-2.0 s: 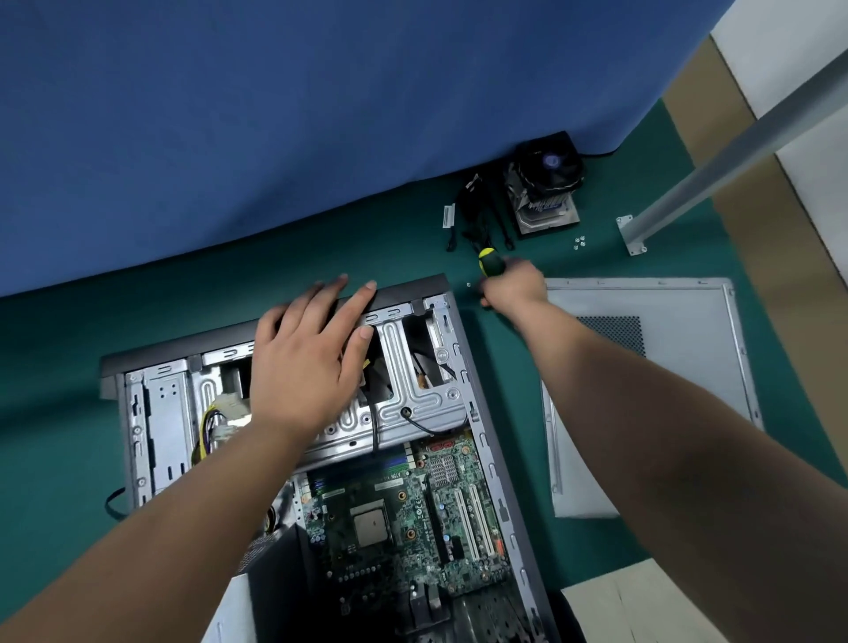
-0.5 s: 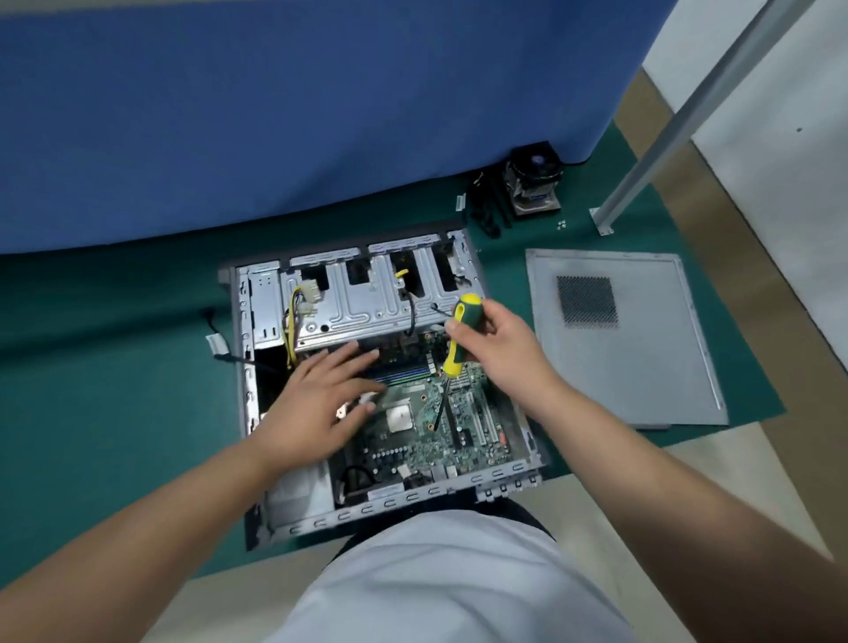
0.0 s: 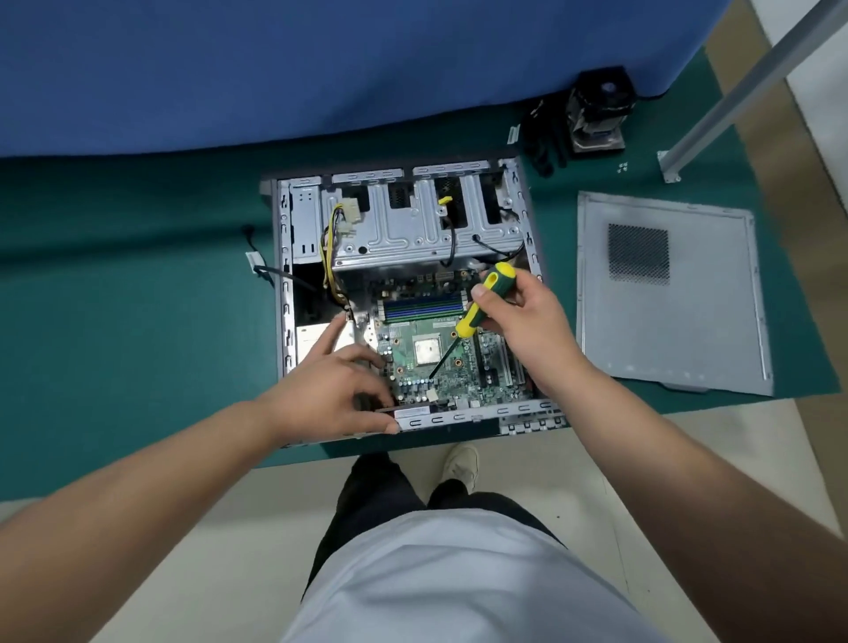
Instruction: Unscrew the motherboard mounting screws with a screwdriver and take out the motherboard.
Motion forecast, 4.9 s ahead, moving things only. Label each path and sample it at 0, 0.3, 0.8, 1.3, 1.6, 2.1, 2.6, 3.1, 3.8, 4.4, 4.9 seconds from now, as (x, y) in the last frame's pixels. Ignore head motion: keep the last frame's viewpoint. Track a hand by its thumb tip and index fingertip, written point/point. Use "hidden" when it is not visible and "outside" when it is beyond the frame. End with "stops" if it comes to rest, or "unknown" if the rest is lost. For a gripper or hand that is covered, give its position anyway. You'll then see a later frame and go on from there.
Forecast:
green and yellow screwdriver: (472, 321) (456, 321) (434, 350) (416, 369) (414, 373) (410, 374) (388, 395) (374, 395) (383, 384) stops
left hand: (399, 421)/(389, 410) (379, 406)/(372, 407) (383, 318)/(378, 325) (387, 307)/(377, 316) (387, 306)/(376, 315) (386, 306)/(375, 316) (386, 306)/(374, 315) (372, 316)/(375, 305) (335, 348)/(336, 314) stops
right hand: (475, 288)/(477, 285) (467, 288)/(471, 286) (442, 336)/(450, 324) (420, 368)/(424, 346) (419, 375)/(421, 351) (412, 379)/(411, 356) (403, 402)/(376, 387) (375, 398)/(383, 376) (381, 363)/(399, 339) (374, 390)/(386, 365) (373, 387)/(383, 355)

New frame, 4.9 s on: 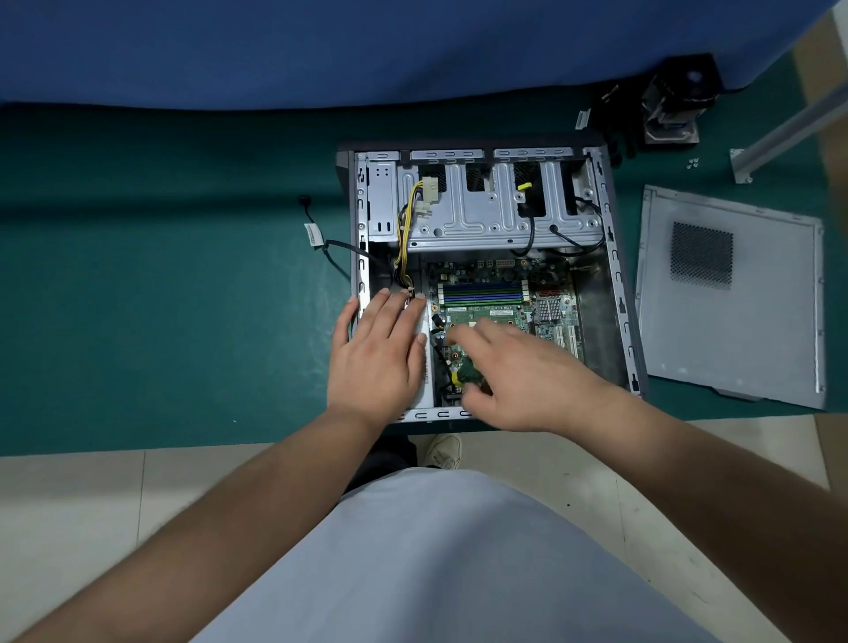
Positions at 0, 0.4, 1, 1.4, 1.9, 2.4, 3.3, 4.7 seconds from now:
green and yellow screwdriver: (462, 375) (456, 381) (458, 379) (468, 373) (465, 373) (479, 371) (502, 362) (639, 245)
small silver screw: hidden hidden hidden hidden hidden hidden (449, 376) (514, 248)
left hand: (413, 331)/(412, 297) (412, 331)/(411, 297) (413, 332)/(412, 298) (412, 332)/(412, 299) (412, 332)/(412, 298) (413, 332)/(412, 299) (415, 332)/(416, 298) (514, 247)/(521, 245)
right hand: (459, 374)/(466, 343) (456, 376)/(468, 352) (464, 375)/(461, 351) (478, 380)/(464, 352) (469, 361)/(472, 341) (506, 375)/(493, 367) (531, 368)/(526, 361) (662, 224)/(645, 230)

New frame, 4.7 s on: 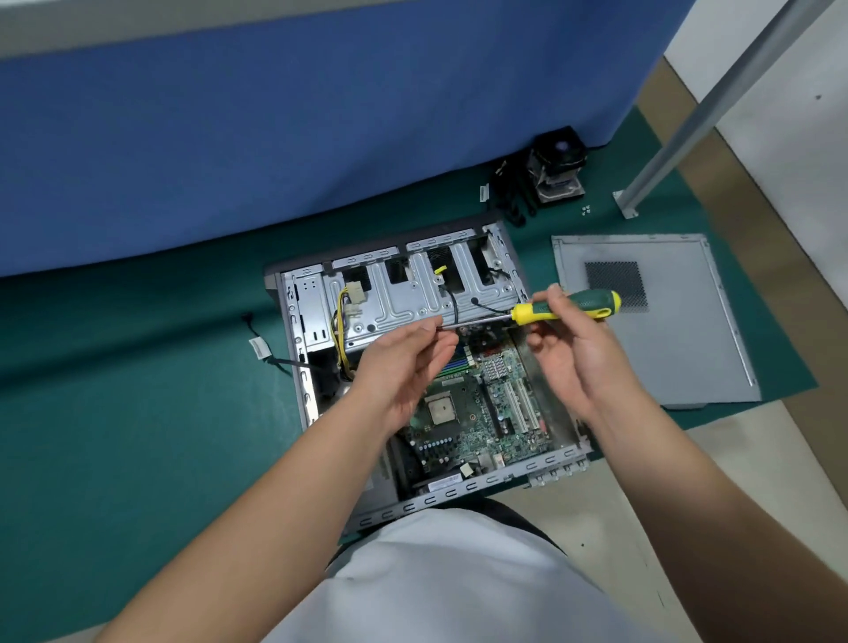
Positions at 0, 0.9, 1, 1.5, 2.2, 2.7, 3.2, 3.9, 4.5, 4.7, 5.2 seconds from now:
green and yellow screwdriver: (533, 313) (530, 269) (529, 261) (546, 229) (521, 229) (566, 231) (496, 326) (539, 387) (538, 411) stops
small silver screw: (439, 327) (493, 299) (494, 291) hidden hidden (512, 239) stops
left hand: (432, 333)/(439, 328) (501, 291)/(491, 276) (497, 284)/(492, 269) (435, 245)/(428, 217) (423, 253)/(420, 219) (436, 247)/(432, 226) (473, 374)/(484, 370) (403, 374)/(388, 330) (394, 377)/(386, 331) stops
right hand: (544, 294)/(535, 298) (506, 290)/(508, 282) (504, 282)/(508, 276) (526, 240)/(526, 243) (514, 238)/(518, 241) (545, 187)/(542, 197) (498, 294)/(513, 278) (531, 391)/(534, 361) (530, 414)/(532, 386) (531, 415)/(533, 387) (531, 420)/(532, 394)

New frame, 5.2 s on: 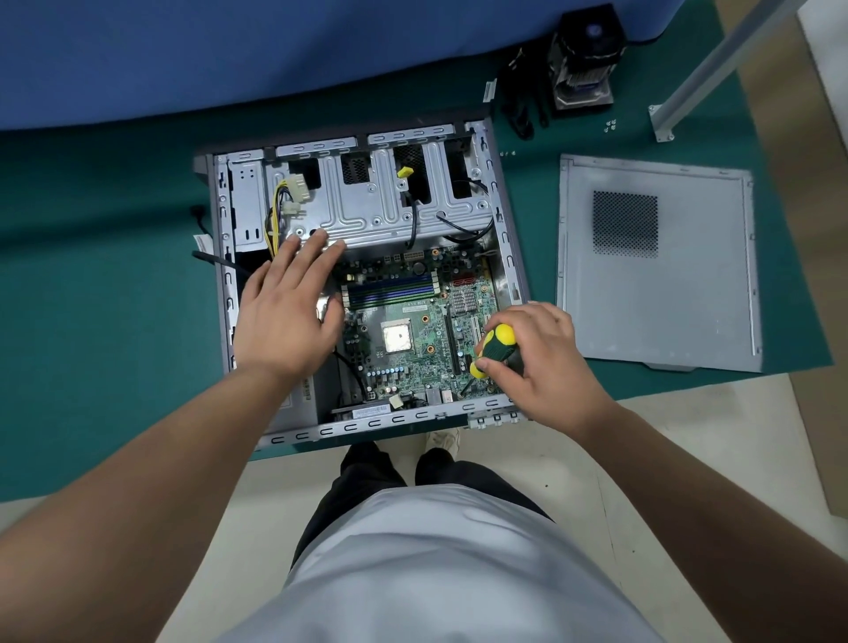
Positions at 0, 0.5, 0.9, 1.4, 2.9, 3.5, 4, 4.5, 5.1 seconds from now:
green and yellow screwdriver: (490, 355) (484, 380) (488, 373) (477, 373) (477, 369) (484, 373) (488, 370) (502, 358) (505, 289)
small silver screw: hidden hidden hidden hidden hidden hidden hidden (465, 382) (415, 301)
left hand: (332, 294)/(330, 241) (330, 296)/(330, 241) (330, 296)/(331, 241) (330, 297)/(330, 241) (328, 301)/(332, 241) (328, 301)/(331, 242) (326, 300)/(330, 242) (327, 301)/(331, 242) (381, 295)/(389, 281)
right hand: (481, 360)/(489, 331) (475, 378)/(469, 354) (473, 368)/(485, 347) (470, 375)/(466, 344) (474, 366)/(468, 344) (490, 368)/(471, 356) (492, 378)/(472, 345) (508, 360)/(494, 327) (546, 270)/(563, 237)

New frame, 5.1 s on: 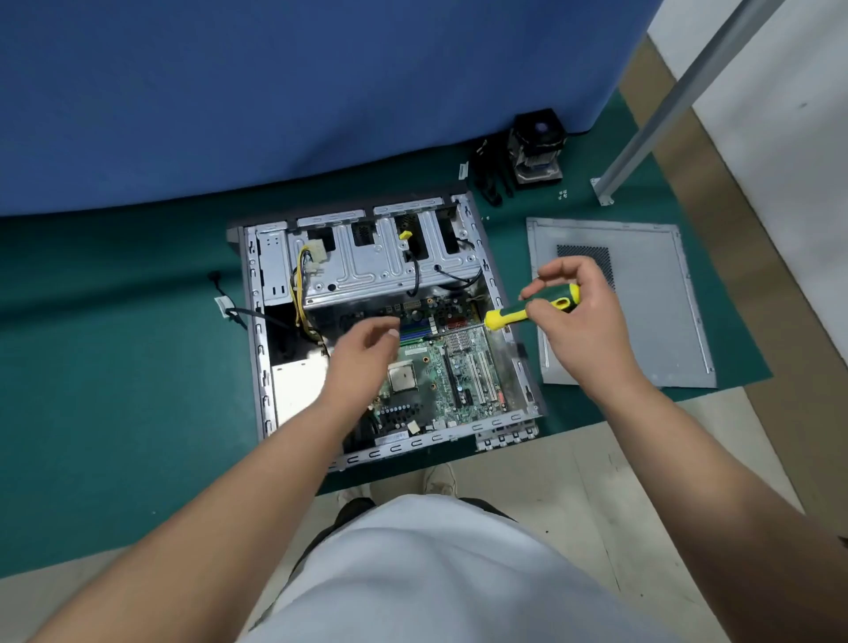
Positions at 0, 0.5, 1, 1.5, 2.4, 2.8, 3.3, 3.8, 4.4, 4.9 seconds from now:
green and yellow screwdriver: (501, 318) (471, 298) (507, 217) (511, 195) (505, 198) (514, 190) (499, 204) (467, 302) (497, 356) (497, 370)
small silver screw: (421, 339) (402, 315) (414, 293) (472, 216) (486, 218) stops
left hand: (393, 334)/(399, 323) (388, 322)/(397, 316) (409, 280)/(408, 285) (475, 202)/(489, 204) (411, 217)/(406, 192) (416, 219)/(407, 191) (495, 266)/(497, 262) (427, 350)/(428, 347) (352, 334)/(341, 284) (343, 340)/(338, 285)
right hand: (531, 301)/(541, 275) (487, 277)/(497, 271) (457, 224)/(449, 233) (493, 207)/(496, 205) (497, 213)/(501, 217) (498, 203)/(502, 203) (500, 170)/(484, 177) (462, 282)/(477, 262) (488, 361)/(490, 331) (486, 372)/(487, 342)

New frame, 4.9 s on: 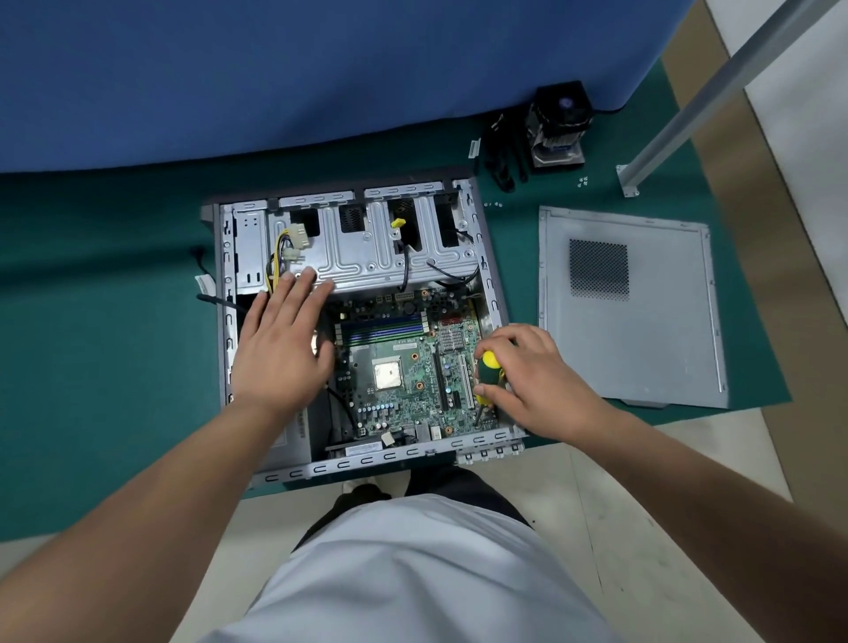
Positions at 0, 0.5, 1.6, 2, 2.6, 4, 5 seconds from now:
green and yellow screwdriver: (486, 384) (488, 386) (491, 421) (496, 414) (488, 418) (486, 417) (494, 402)
right hand: (475, 385)/(478, 352) (476, 387)/(479, 354) (491, 426)/(504, 400) (485, 416)/(501, 399) (479, 411)/(494, 398) (494, 429)/(478, 400) (505, 414)/(492, 411)

